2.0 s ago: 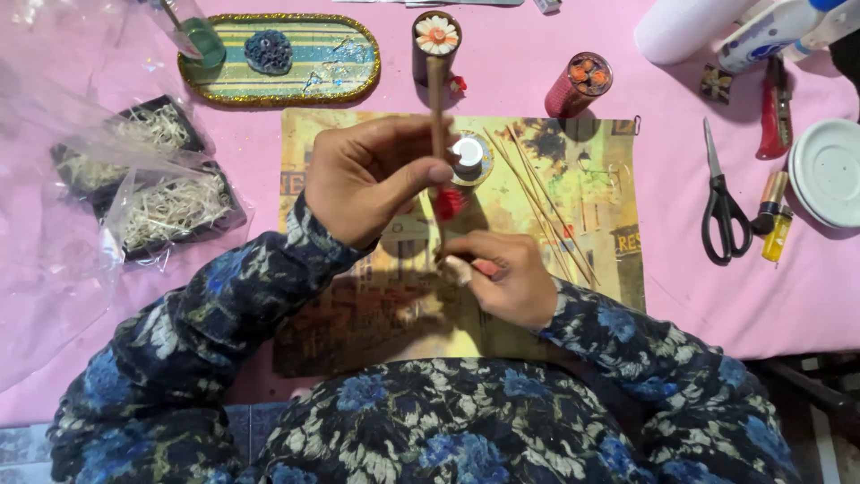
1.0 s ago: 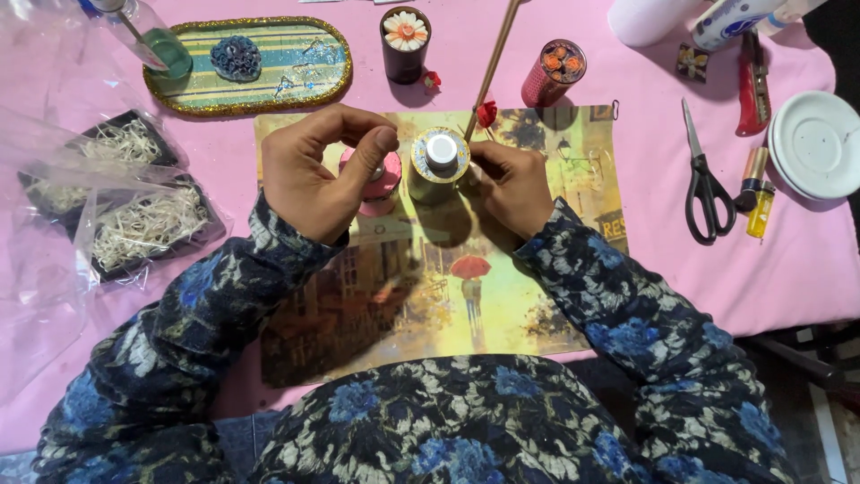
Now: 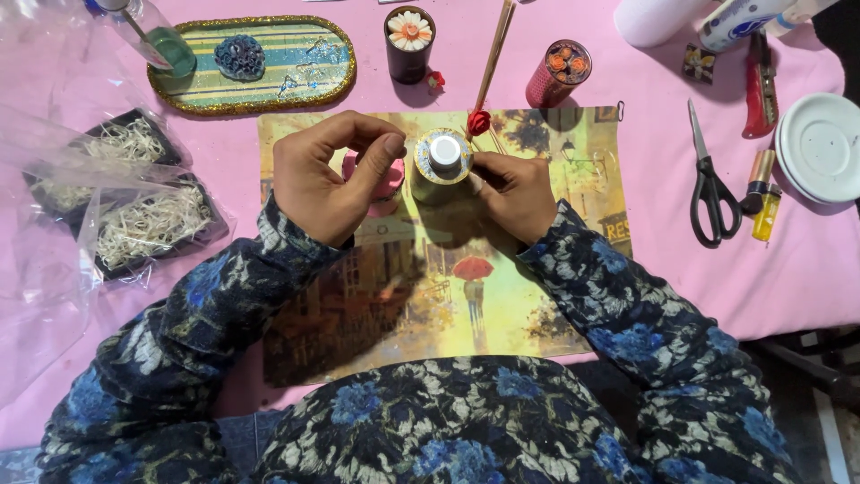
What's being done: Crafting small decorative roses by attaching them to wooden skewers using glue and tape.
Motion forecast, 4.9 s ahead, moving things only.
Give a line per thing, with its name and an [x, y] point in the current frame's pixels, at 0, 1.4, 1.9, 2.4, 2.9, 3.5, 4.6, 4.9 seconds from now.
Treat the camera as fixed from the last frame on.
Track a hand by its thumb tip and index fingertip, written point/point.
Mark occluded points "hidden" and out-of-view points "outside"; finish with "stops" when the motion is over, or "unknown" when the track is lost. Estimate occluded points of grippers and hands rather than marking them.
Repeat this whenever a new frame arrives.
wooden skewer with red rose: [478, 121] [474, 215] stops
bundle of plain wooden skewers: [497, 141] [516, 185] [523, 171] [469, 215] [446, 223] [448, 218] [448, 225] [440, 217]
left hand: [398, 131]/[403, 139] [403, 153]/[405, 157] [395, 136]/[397, 141] [477, 221]/[475, 159] [453, 215]/[479, 207] [448, 212]/[482, 219] [447, 230]/[462, 244] [435, 221]/[458, 241]
right hand: [469, 172]/[462, 161] [521, 208]/[529, 177] [536, 188]/[538, 177] [474, 251]/[475, 218] [452, 243]/[463, 228] [448, 254]/[449, 255] [611, 100]/[605, 66] [612, 107]/[616, 95]

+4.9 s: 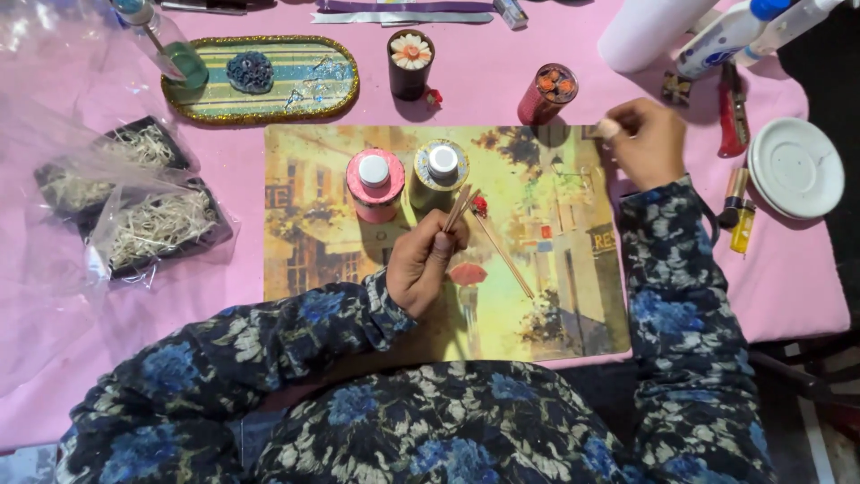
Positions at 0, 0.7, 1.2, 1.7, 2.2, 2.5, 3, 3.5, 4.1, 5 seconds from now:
bundle of plain wooden skewers: [449, 225] [455, 220] [443, 196] [421, 187] [388, 183] [442, 210] [459, 205] [457, 209] [453, 201] [461, 211]
small black rubber band: hidden hidden [481, 225] [467, 214] [462, 259] hidden hidden hidden hidden hidden
left hand: [444, 228]/[465, 247] [452, 230]/[467, 252] [482, 244]/[468, 220] [463, 215]/[459, 216] [431, 199]/[433, 205] [464, 228]/[464, 237] [455, 218]/[455, 237] [449, 215]/[464, 228] [454, 202]/[465, 230] [457, 215]/[474, 216]
right hand: [609, 123]/[613, 112] [605, 135]/[612, 133] [493, 225]/[496, 204] [475, 215]/[481, 198] [501, 268]/[484, 298] [485, 249]/[470, 230] [544, 188]/[557, 93] [447, 233]/[444, 194] [473, 249]/[463, 248] [477, 224]/[472, 220]

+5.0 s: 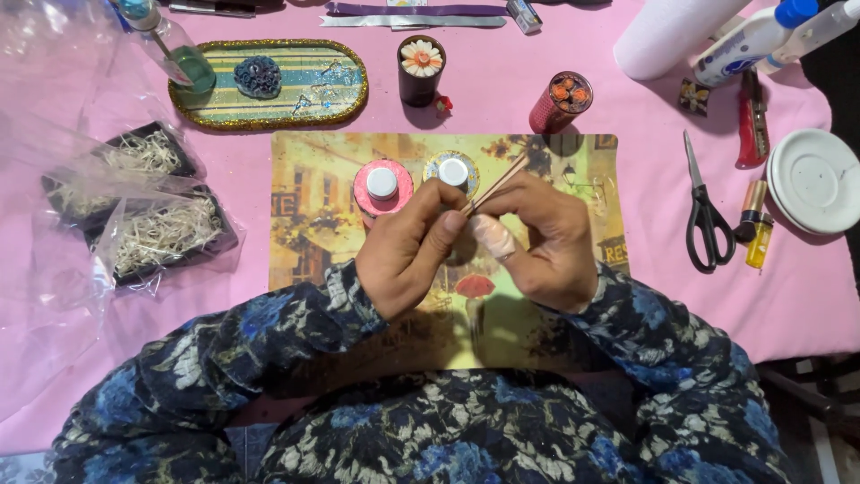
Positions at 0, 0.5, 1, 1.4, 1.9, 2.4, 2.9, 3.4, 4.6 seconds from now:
bundle of plain wooden skewers: [464, 211] [423, 192] [451, 216] [444, 214] [455, 225] [453, 214] [453, 214] [389, 226] [441, 203]
small black rubber band: hidden [461, 202] [479, 210] [476, 213] [472, 217] [468, 221] [464, 212] [473, 204] [469, 233]
left hand: [459, 215]/[477, 216] [420, 199]/[429, 196] [449, 220]/[457, 215] [452, 219]/[465, 208] [480, 229]/[477, 233] [468, 220]/[466, 184] [472, 221]/[478, 213] [450, 204]/[465, 198] [440, 205]/[457, 208]
right hand: [480, 225]/[474, 220] [505, 201]/[499, 204] [513, 233]/[508, 216] [459, 242]/[455, 231] [554, 203]/[562, 164] [480, 257]/[480, 262] [512, 198]/[525, 169] [473, 233]/[493, 258] [483, 268]/[510, 253]

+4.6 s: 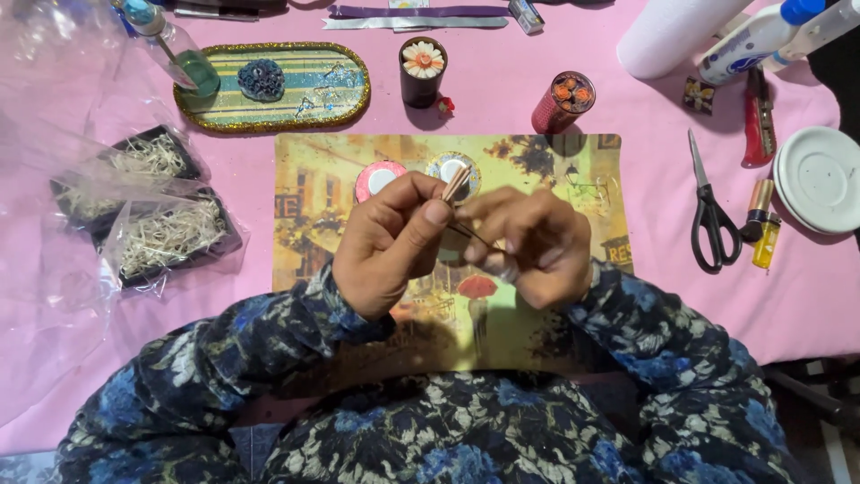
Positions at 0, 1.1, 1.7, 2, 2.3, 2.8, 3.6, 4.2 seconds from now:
bundle of plain wooden skewers: [441, 204] [382, 234] [463, 225] [469, 225] [463, 217] [436, 230] [435, 232] [443, 235]
small black rubber band: [469, 234] [478, 208] [479, 221] [478, 220] [476, 213] hidden hidden hidden
left hand: [439, 206]/[457, 209] [447, 223]/[464, 198] [473, 225]/[492, 220] [476, 224]/[482, 206] [478, 225]/[470, 214] [478, 233]/[477, 213] [481, 234]/[480, 215] [491, 249]/[498, 211]
right hand: [483, 269]/[510, 255] [521, 245]/[527, 261] [463, 230]/[508, 276] [476, 222]/[522, 260] [483, 201]/[509, 196] [479, 222]/[479, 220] [506, 211]/[509, 217] [512, 210]/[513, 220]

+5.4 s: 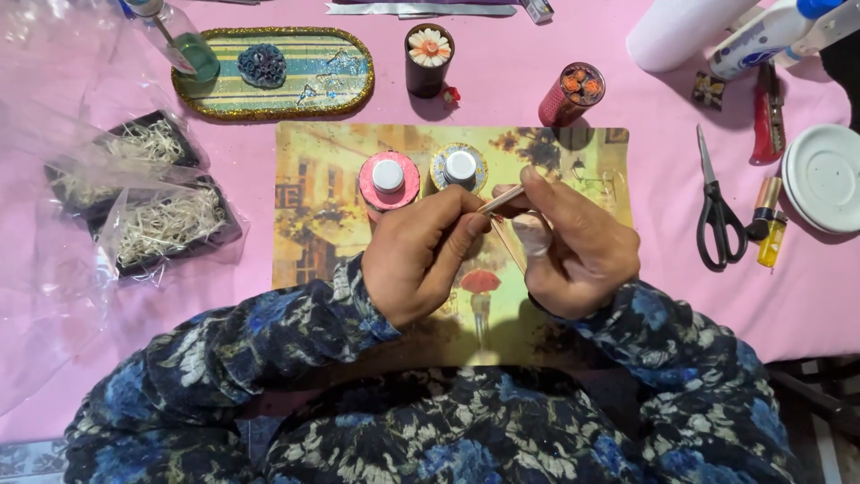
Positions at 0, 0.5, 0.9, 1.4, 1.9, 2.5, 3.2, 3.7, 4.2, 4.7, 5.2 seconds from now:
bundle of plain wooden skewers: [477, 212] [487, 224] [537, 227] [502, 240] [497, 254] [496, 230] [501, 230] [502, 232] [501, 228] [516, 220] [504, 223]
left hand: [478, 222]/[482, 230] [486, 232]/[484, 241] [500, 254]/[505, 247] [494, 252]/[507, 235] [485, 266]/[502, 255] [488, 237]/[501, 241] [485, 227]/[496, 241] [498, 243]/[510, 274] [498, 239]/[510, 255] [486, 230]/[509, 253] [488, 239]/[490, 260]
right hand: [530, 220]/[533, 178] [518, 227]/[531, 198] [640, 214]/[645, 163] [534, 260]/[544, 226] [533, 255]/[535, 228] [526, 210]/[535, 199] [519, 212]/[531, 199] [537, 199]/[551, 187] [523, 186]/[540, 177] [604, 121]/[614, 125] [573, 135]/[583, 132]

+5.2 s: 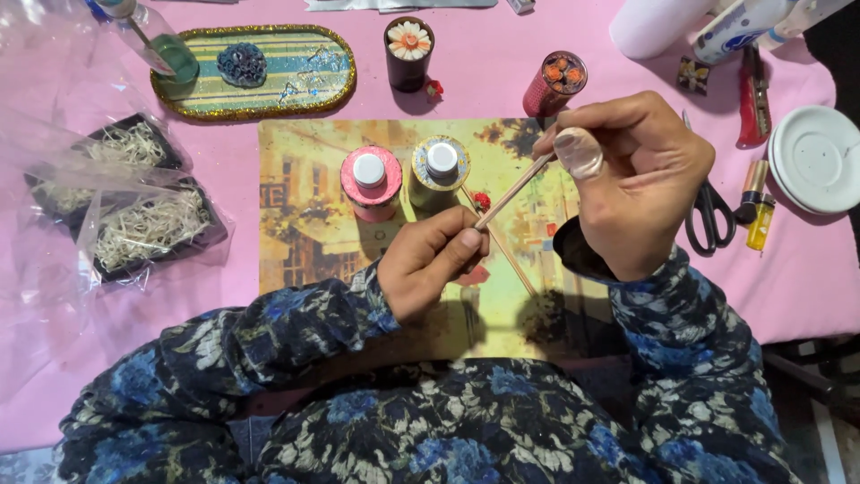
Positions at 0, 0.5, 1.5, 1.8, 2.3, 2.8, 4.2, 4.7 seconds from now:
wooden skewer with red rose: [486, 222] [486, 222] [485, 215] [579, 139] [493, 214] [488, 201] [495, 199] [495, 199]
bundle of plain wooden skewers: [492, 215] [495, 221] [460, 170] [464, 155] [482, 189] [480, 192] [511, 232] [503, 227]
small black rubber band: hidden hidden [461, 161] [463, 159] [484, 186] [480, 189] [506, 237] [493, 236]
left hand: [477, 233]/[480, 254] [484, 235]/[490, 261] [462, 184]/[481, 180] [466, 189]/[474, 178] [477, 208]/[483, 189] [467, 207]/[476, 190] [510, 272]/[501, 250] [491, 240]/[499, 250]
right hand: [557, 125]/[567, 122] [535, 141]/[546, 136] [506, 257]/[519, 255] [548, 209]/[576, 194] [466, 220]/[473, 215] [470, 215]/[471, 215] [536, 192]/[540, 187] [532, 178]/[535, 180]

